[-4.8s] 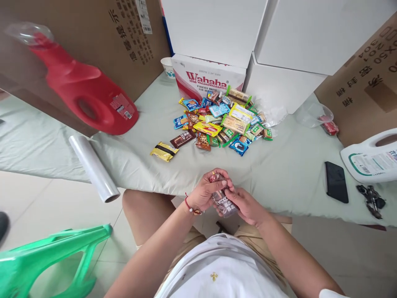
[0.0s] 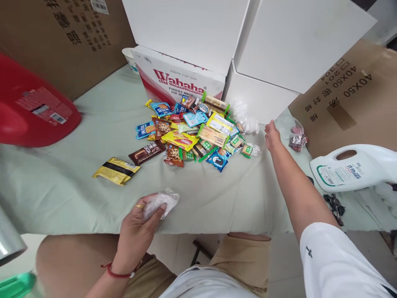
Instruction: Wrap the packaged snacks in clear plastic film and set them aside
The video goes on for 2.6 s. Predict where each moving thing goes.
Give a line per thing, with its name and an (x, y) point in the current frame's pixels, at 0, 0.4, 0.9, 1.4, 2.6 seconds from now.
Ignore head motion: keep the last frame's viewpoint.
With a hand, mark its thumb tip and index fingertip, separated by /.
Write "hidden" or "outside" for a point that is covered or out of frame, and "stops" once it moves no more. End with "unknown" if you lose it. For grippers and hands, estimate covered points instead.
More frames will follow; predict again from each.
piece of clear plastic film: (161, 204) (204, 208) (209, 210) (212, 198) (234, 202)
left hand: (167, 203)/(160, 198) (211, 211)/(200, 202) (208, 209)/(206, 214) (195, 202)/(191, 205) (221, 219)/(222, 225)
right hand: (272, 117)/(265, 124) (219, 207)/(217, 197) (218, 201)/(214, 199) (231, 199)/(232, 198) (235, 204)/(233, 207)

